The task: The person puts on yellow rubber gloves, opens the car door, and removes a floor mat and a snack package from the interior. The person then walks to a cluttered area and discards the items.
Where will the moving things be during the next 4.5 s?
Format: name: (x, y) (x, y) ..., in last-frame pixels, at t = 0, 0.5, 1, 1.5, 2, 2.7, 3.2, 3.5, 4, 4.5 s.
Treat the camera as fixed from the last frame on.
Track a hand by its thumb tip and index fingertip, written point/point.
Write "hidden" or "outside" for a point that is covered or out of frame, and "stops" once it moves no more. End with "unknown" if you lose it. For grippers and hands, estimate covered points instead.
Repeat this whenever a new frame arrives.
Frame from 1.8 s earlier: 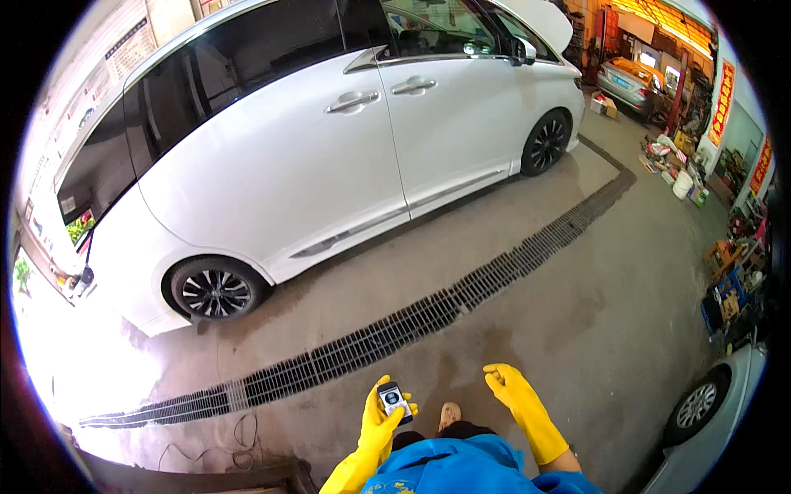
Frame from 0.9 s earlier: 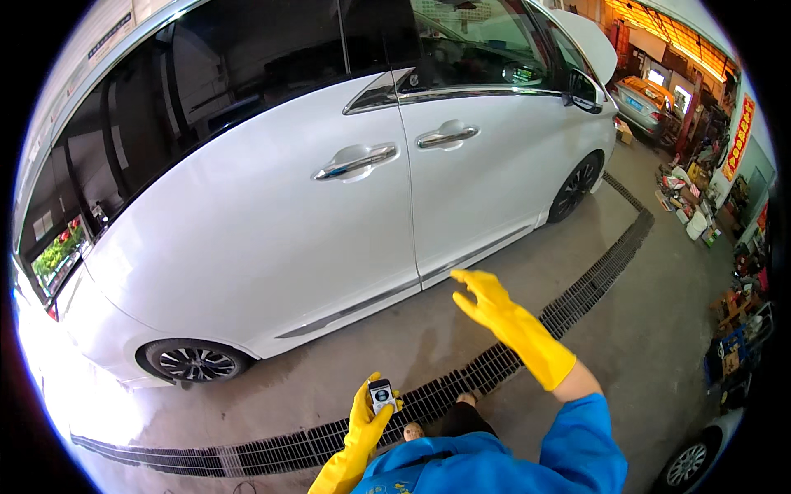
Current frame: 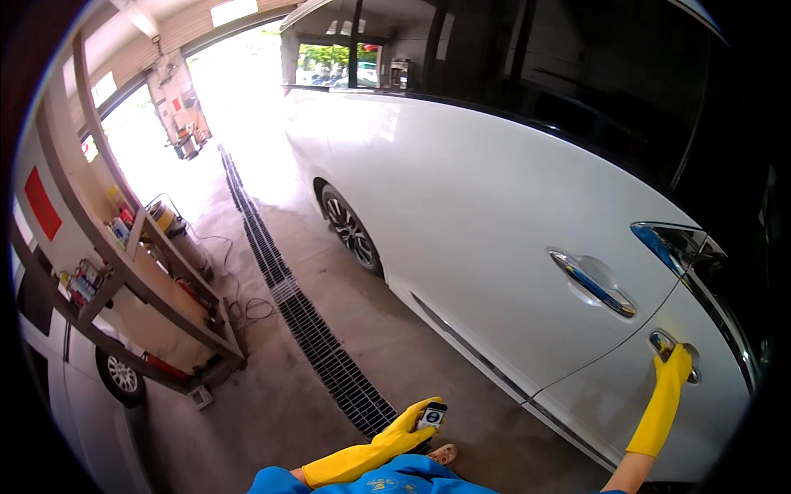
black and silver car key fob: (433, 416) (410, 414) (469, 400) (491, 412) (487, 398) (507, 470) outside outside outside (512, 490)
white hinged car door: (686, 401) (679, 417) hidden hidden hidden hidden hidden hidden hidden hidden
white sliding car door: (507, 216) (507, 216) (507, 216) (507, 216) (507, 216) (507, 216) (507, 216) (515, 202) (509, 205) (514, 208)
left hand: (434, 430)/(436, 403) (415, 426)/(420, 398) (463, 413)/(482, 391) (482, 422)/(504, 406) (487, 403)/(497, 396) (499, 474)/(515, 473) (569, 376)/(589, 359) (604, 284)/(594, 274) (606, 275)/(594, 271) (607, 276)/(593, 273)
right hand: (660, 360)/(676, 348) (667, 380)/(676, 378) outside unknown

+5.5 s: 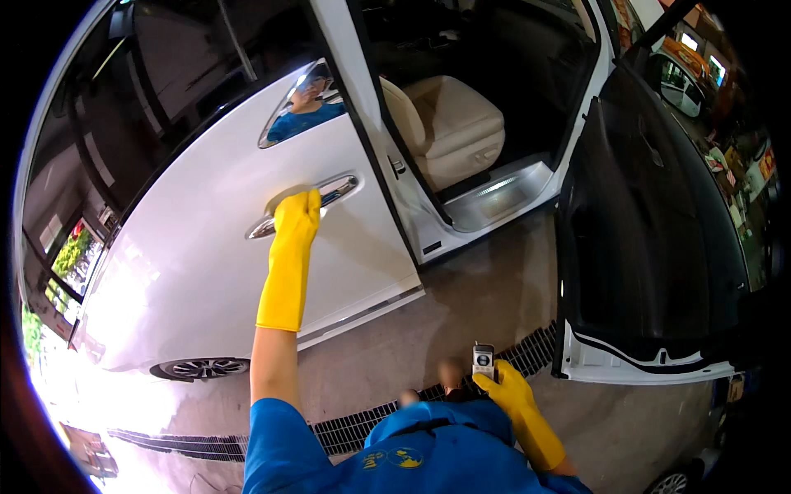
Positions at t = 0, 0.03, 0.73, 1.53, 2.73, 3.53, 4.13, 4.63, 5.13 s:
black and silver car key fob: (483, 361) (483, 356) (398, 334) (420, 330) (387, 353) (471, 244) (478, 185) (485, 175) (484, 149)
white sliding car door: (222, 222) (225, 224) (175, 311) (175, 311) (175, 311) (175, 311) (175, 311) hidden hidden
left hand: (317, 193)/(312, 197) (315, 194)/(310, 195) (405, 325)/(416, 319) (433, 334)/(426, 321) (397, 352)/(403, 350) (478, 245)/(481, 240) (486, 185)/(488, 186) (493, 176)/(492, 177) (491, 151)/(490, 151)
right hand: (477, 377)/(484, 372) (477, 374)/(483, 369) (403, 354)/(403, 336) (422, 276)/(417, 262) (426, 322)/(428, 312) (538, 243)/(541, 238) (531, 199)/(533, 199) (522, 193)/(527, 196) (541, 162)/(552, 157)

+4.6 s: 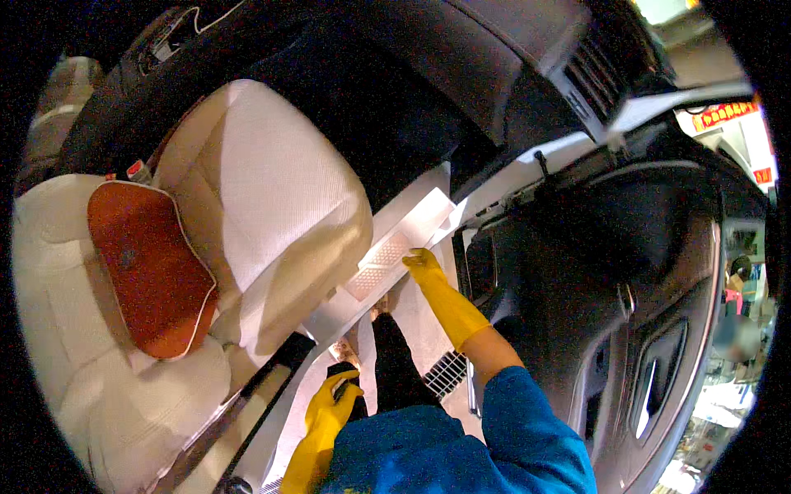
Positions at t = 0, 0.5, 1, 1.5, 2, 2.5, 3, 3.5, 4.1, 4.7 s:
black and silver car key fob: (340, 389) (317, 345) hidden hidden hidden (305, 282) (327, 259) (313, 280) (303, 266) (281, 298)
black car floor mat: (395, 142) (395, 142) (401, 93) (419, 76) (413, 65) (407, 76) (425, 85) (436, 63) (395, 28) (332, 74)
left hand: (356, 388)/(353, 376) (333, 329)/(329, 320) (337, 303)/(338, 296) unknown
right hand: (399, 259)/(407, 252) (419, 164)/(437, 147) (485, 141)/(496, 127) (506, 131)/(511, 119) (510, 122)/(509, 114) (469, 112)/(473, 103) (501, 130)/(502, 120) (502, 102)/(503, 88) (474, 151)/(471, 130) (383, 181)/(379, 148)

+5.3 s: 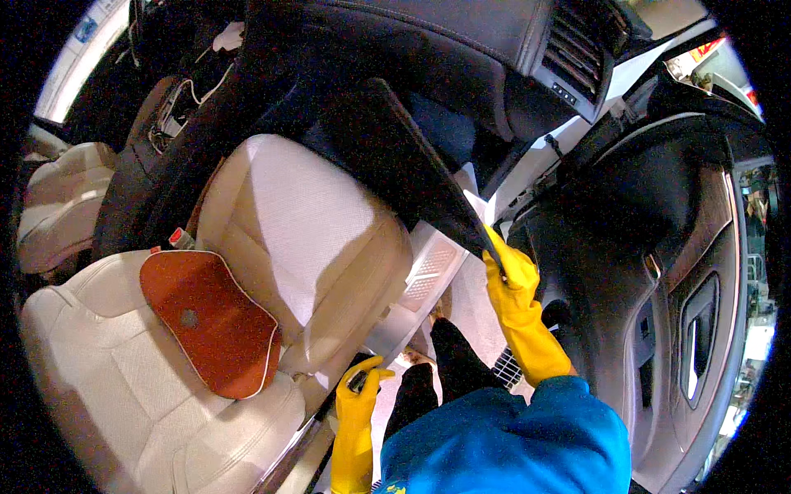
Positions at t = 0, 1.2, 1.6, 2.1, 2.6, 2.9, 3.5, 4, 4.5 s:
black and silver car key fob: (358, 380) (390, 412) (430, 434) (474, 481) outside outside outside outside outside
black car floor mat: (402, 167) (549, 337) (568, 400) (524, 452) (473, 489) outside outside outside outside
left hand: (376, 371)/(377, 362) (410, 412)/(414, 399) (447, 434)/(452, 421) (490, 482)/(487, 466) outside outside outside outside outside
right hand: (491, 260)/(489, 228) (593, 377)/(609, 353) (583, 418)/(595, 396) (567, 451)/(574, 435) (505, 486)/(503, 476) outside outside outside outside

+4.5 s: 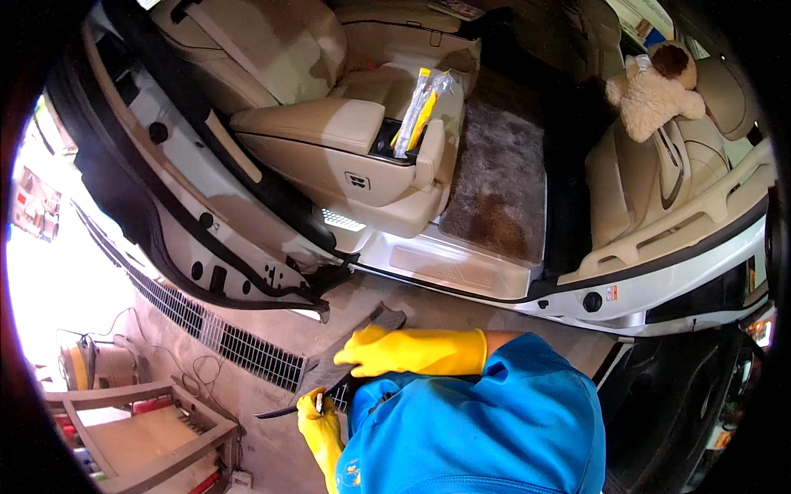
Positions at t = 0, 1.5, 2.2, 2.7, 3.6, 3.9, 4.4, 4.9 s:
black and silver car key fob: (320, 403) (284, 385) (285, 385) (286, 388) (283, 385) (279, 387) (270, 394) (264, 400)
black car floor mat: (340, 362) (311, 356) (309, 358) (311, 363) (309, 360) (261, 387) hidden hidden
yellow and silver snack package: (420, 111) (422, 99) (383, 113) (398, 107) (308, 259) (250, 339) (236, 359) (221, 358)
left hand: (326, 400)/(320, 393) (290, 386)/(284, 379) (291, 386)/(287, 378) (291, 391)/(287, 381) (290, 388)/(286, 379) (291, 388)/(281, 376) (281, 390)/(273, 380) (269, 395)/(258, 387)
right hand: (355, 371)/(341, 360) (410, 100)/(416, 86) (398, 153)/(403, 127) (399, 141)/(405, 120) (330, 289)/(334, 286) (278, 362)/(266, 349) (271, 383)/(264, 366) (246, 391)/(252, 373)

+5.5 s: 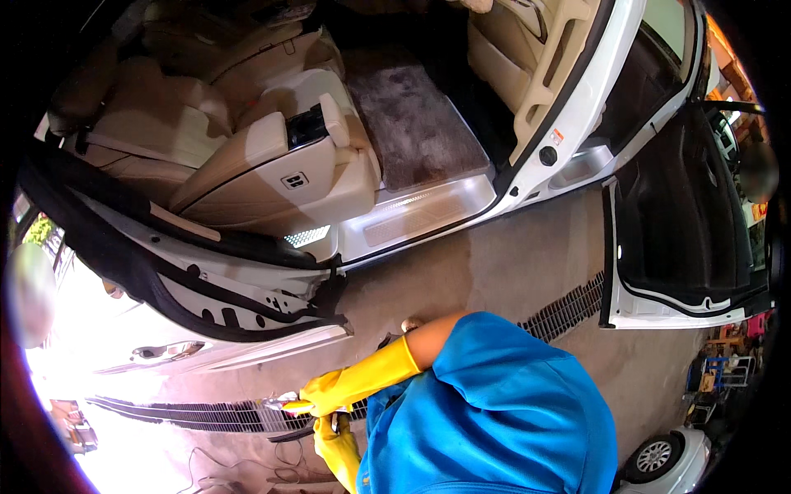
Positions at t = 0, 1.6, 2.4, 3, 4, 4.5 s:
black and silver car key fob: (335, 424) (282, 475) (301, 486) (310, 466) (479, 424) (578, 369)
white sliding car door: (148, 315) (165, 309) (147, 282) (175, 285) stops
black car floor mat: (309, 429) (287, 464) (310, 474) (314, 450) (508, 419) (591, 371)
yellow and silver snack package: (287, 403) (163, 380) (147, 362) (187, 400) (658, 394) (716, 416)
left hand: (342, 419)/(330, 410) (287, 475)/(279, 468) (308, 486)/(300, 480) (315, 467)/(311, 458) (485, 428)/(486, 419) (578, 375)/(582, 366)
right hand: (317, 417)/(309, 404) (179, 369)/(177, 363) (180, 364)/(175, 354) (214, 395)/(211, 388) (652, 410)/(658, 410) (720, 402)/(718, 394)

